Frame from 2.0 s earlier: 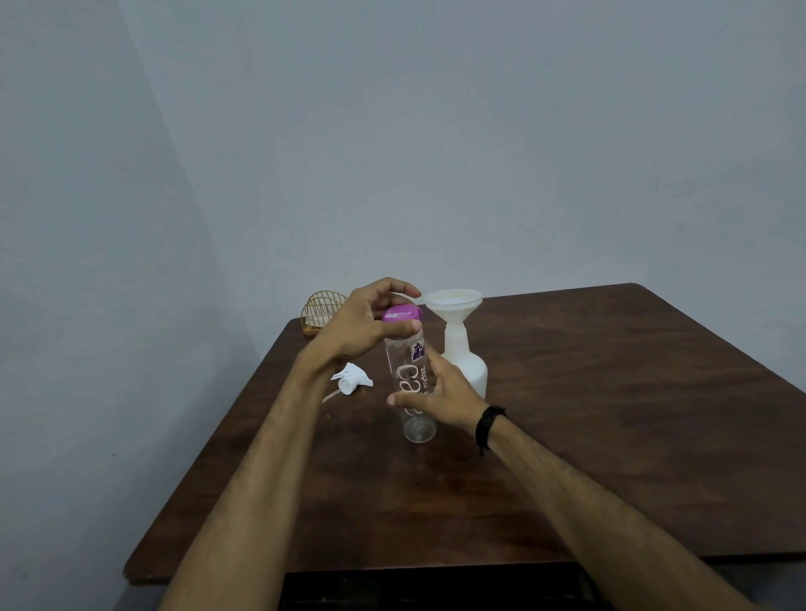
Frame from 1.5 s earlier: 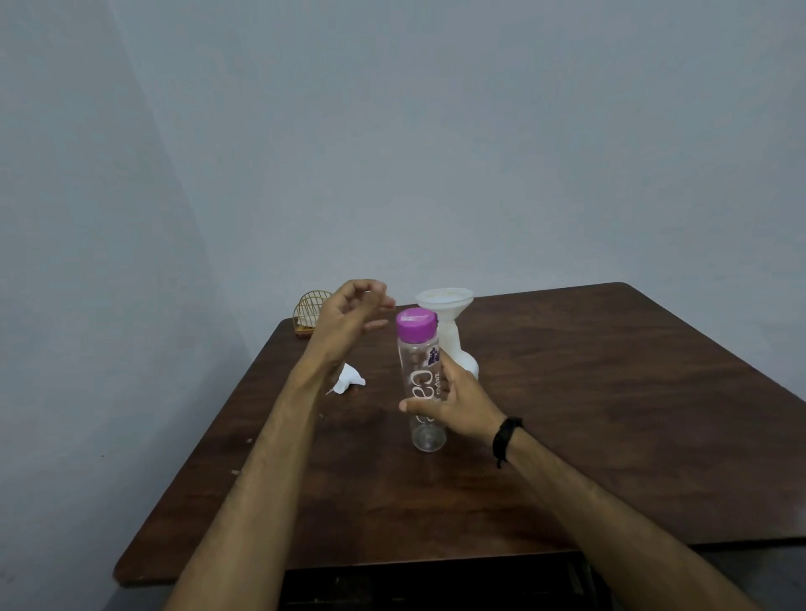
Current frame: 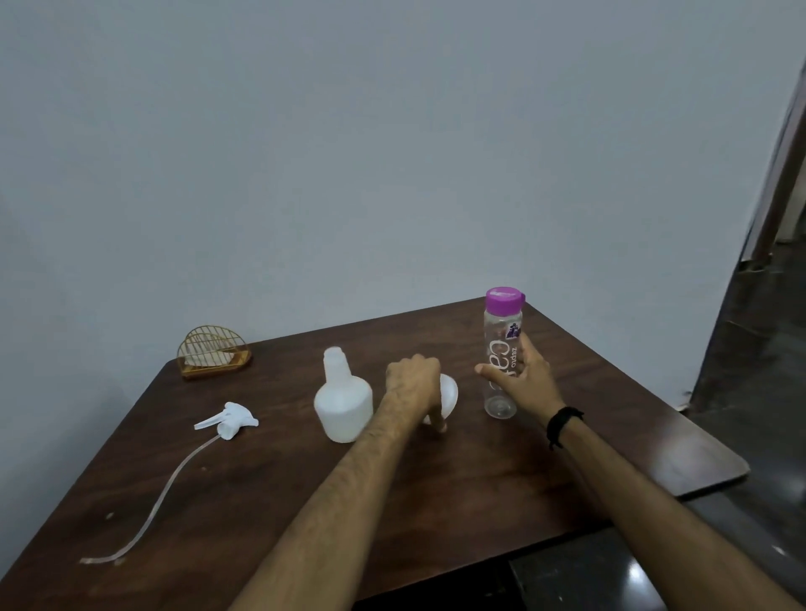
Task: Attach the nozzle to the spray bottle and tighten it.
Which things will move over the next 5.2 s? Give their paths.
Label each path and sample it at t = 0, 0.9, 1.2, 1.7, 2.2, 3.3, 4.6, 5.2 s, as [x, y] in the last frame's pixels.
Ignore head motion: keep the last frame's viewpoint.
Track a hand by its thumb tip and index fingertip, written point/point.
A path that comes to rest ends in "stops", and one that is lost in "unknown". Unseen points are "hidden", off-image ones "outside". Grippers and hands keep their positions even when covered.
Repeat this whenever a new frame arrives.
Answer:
clear bottle with purple cap: [502, 353] [504, 337] [511, 302] [499, 270] stops
white plastic funnel: [445, 396] [451, 388] [452, 343] [461, 311] [451, 312] stops
white trigger spray nozzle with tube: [230, 420] [230, 420] [230, 420] [230, 420] [230, 420] [230, 420] [216, 274] [222, 201]
left hand: [445, 424]/[428, 381] [468, 397]/[444, 385] [464, 347]/[439, 338] [469, 313]/[448, 308] [470, 322]/[430, 305] [322, 444]/[329, 431] [224, 282]/[227, 284] [240, 207]/[253, 215]
right hand: [476, 370]/[496, 335] [481, 375]/[497, 351] [485, 330]/[500, 316] [481, 295]/[498, 285] [476, 303]/[514, 285] [368, 392]/[384, 371] [280, 417]/[293, 389] [350, 301]/[337, 313]

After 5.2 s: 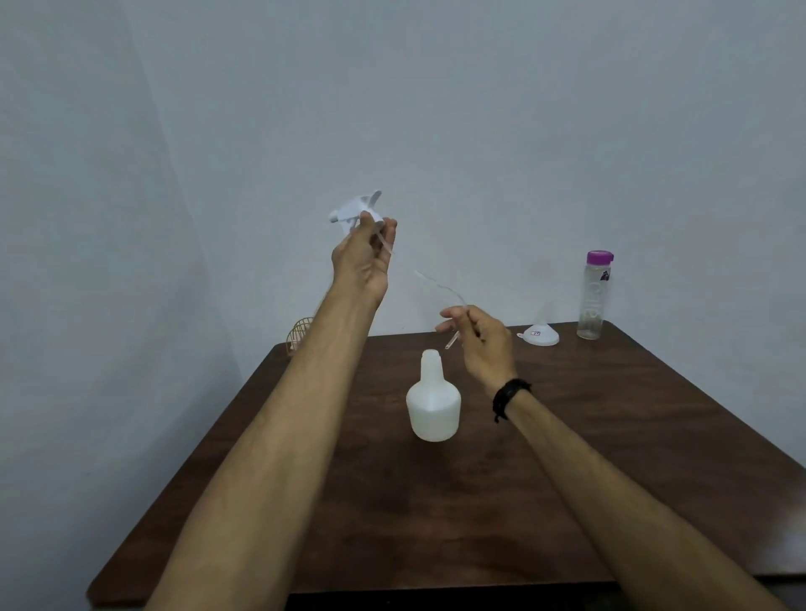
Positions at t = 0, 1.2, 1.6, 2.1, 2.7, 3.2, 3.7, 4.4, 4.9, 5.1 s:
white trigger spray nozzle with tube: [358, 210] [372, 245] [381, 248] [416, 321] [422, 332] stops
left hand: [375, 216]/[385, 224] [391, 258]/[394, 256] [399, 263]/[395, 252] [430, 340]/[427, 330] [430, 350]/[432, 340] [432, 351]/[441, 350] [427, 353]/[436, 351] [437, 352]/[429, 347] [430, 351]/[434, 354] [449, 380]/[438, 371]
right hand: [458, 307]/[443, 318] [435, 339]/[423, 337] [423, 339]/[415, 330] [428, 355]/[423, 341] [428, 378]/[425, 373] [429, 379]/[427, 372] [429, 378]/[426, 376] [431, 377]/[425, 374] [436, 373]/[426, 373] [462, 364]/[451, 356]

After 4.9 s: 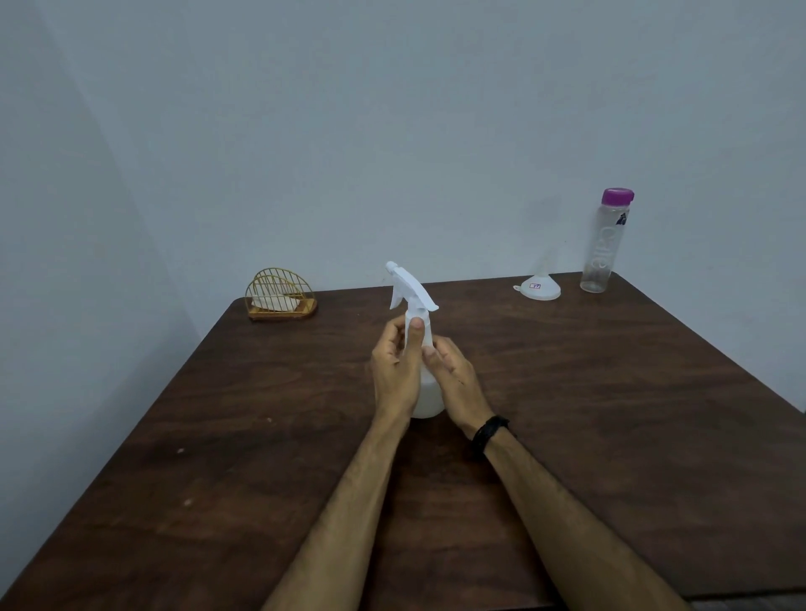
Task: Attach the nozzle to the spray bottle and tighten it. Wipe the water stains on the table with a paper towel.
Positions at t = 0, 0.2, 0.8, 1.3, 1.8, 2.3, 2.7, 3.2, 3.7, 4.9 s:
white trigger spray nozzle with tube: [411, 289] [411, 289] [456, 309] [484, 360] [511, 373] [514, 369] [512, 365] [496, 298] [480, 248] [478, 219]
white spray bottle body: [427, 377] [426, 374] [473, 406] [548, 447] [579, 461] [585, 460] [584, 455] [534, 386] [492, 314] [481, 275]
left hand: [419, 316]/[423, 318] [441, 351]/[427, 339] [506, 437]/[471, 372] [597, 457]/[551, 412] [633, 464]/[574, 428] [645, 470]/[586, 432] [630, 460]/[586, 434] [579, 407]/[530, 356] [520, 327]/[475, 298] [417, 324]/[379, 293]
right hand: [426, 342]/[412, 339] [459, 331]/[443, 319] [424, 348]/[424, 314] [459, 364]/[466, 392] [480, 380]/[503, 406] [480, 374]/[503, 401] [480, 369]/[515, 395] [529, 311]/[505, 345] [520, 336]/[521, 316] [476, 335]/[478, 315]

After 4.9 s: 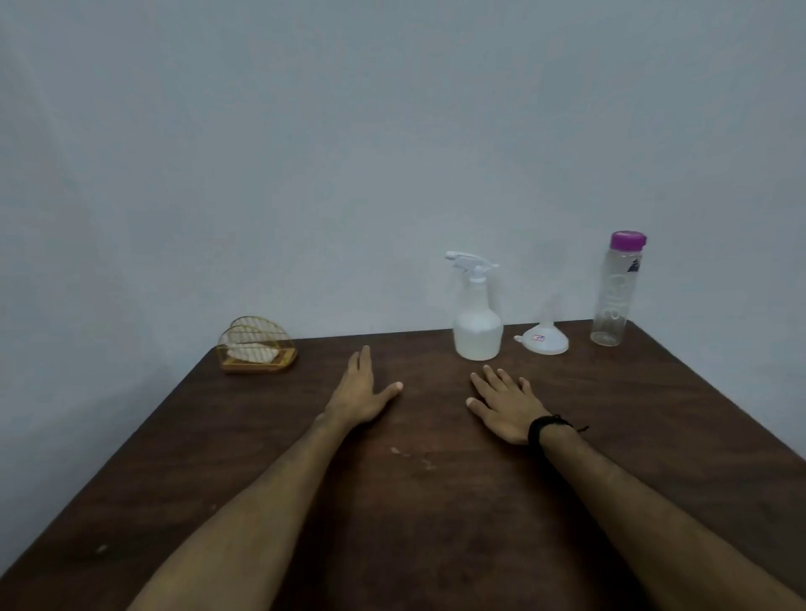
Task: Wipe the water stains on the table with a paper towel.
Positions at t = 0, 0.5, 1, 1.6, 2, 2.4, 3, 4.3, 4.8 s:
white paper towel: [252, 353] [252, 353] [252, 353] [257, 351] [257, 350] [261, 333] [331, 349] [399, 450] [444, 431]
left hand: [402, 383]/[362, 346] [286, 398]/[253, 384] [286, 399]/[253, 382] [287, 400]/[254, 382] [286, 399]/[253, 382] [287, 399]/[254, 382] [287, 389]/[271, 379] [398, 472]/[399, 455] [345, 463]/[327, 430]
right hand: [470, 397]/[473, 372] [315, 376]/[320, 357] [286, 341]/[269, 337] [286, 351]/[281, 350] [276, 356]/[277, 348] [285, 314]/[285, 320] [355, 319]/[355, 327] [384, 433]/[391, 426] [466, 430]/[447, 419]

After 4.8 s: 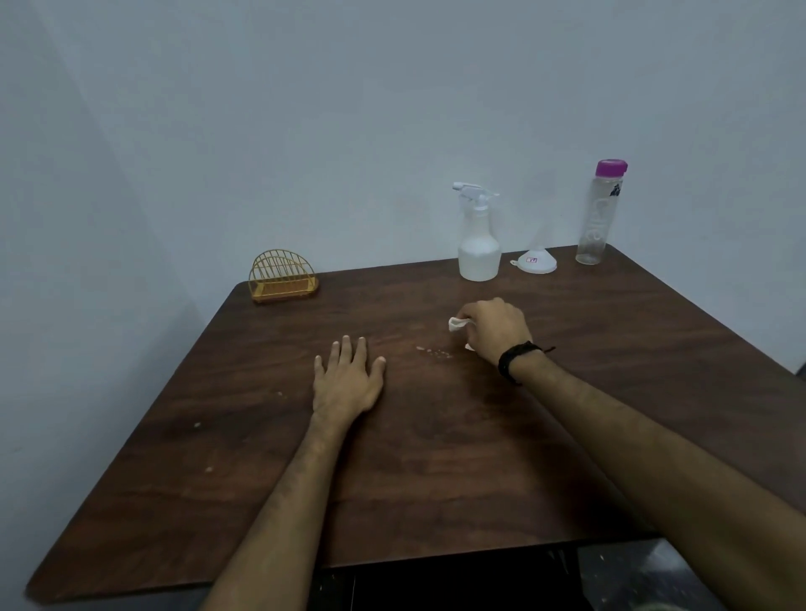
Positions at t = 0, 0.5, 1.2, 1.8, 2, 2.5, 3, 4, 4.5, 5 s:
white paper towel: [460, 326] [433, 336] [438, 343] [426, 333] [421, 332] [407, 355] [409, 367] [409, 360] [395, 348] [466, 326]
right hand: [476, 325]/[460, 319] [450, 332]/[424, 324] [450, 334]/[437, 338] [428, 326]/[421, 321] [429, 329]/[421, 326] [408, 352]/[406, 349] [412, 363]/[404, 358] [414, 357]/[406, 358] [400, 345]/[392, 345] [471, 329]/[463, 328]

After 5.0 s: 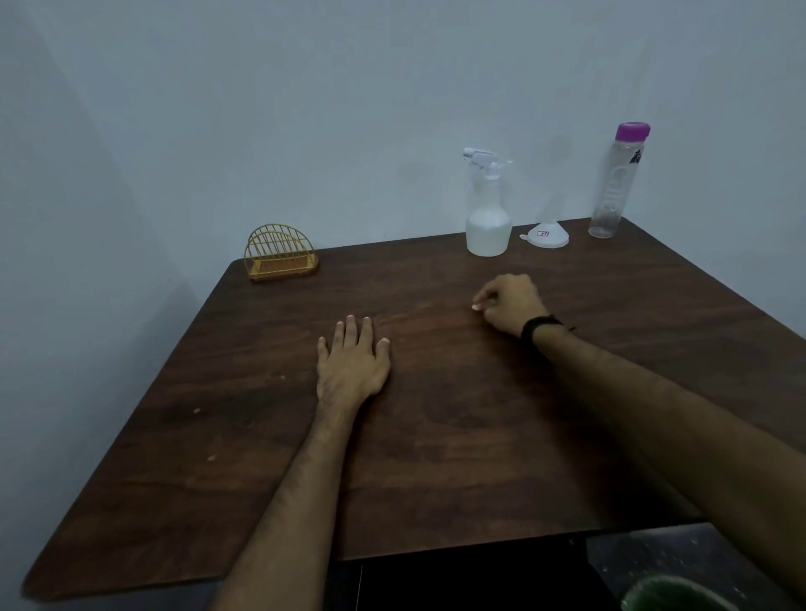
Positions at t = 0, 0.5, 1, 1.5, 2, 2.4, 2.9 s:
white paper towel: [477, 306] [438, 304] [412, 324] [410, 345] [460, 362] [550, 362] outside
left hand: [384, 336]/[364, 315] [385, 337]/[364, 315] [382, 336]/[364, 314] [382, 337]/[365, 315] [399, 344]/[370, 324] [519, 386]/[479, 355] outside
right hand: [482, 308]/[474, 308] [436, 306]/[437, 301] [411, 328]/[408, 323] [410, 344]/[403, 340] [451, 360]/[446, 353] [554, 360]/[551, 348] outside

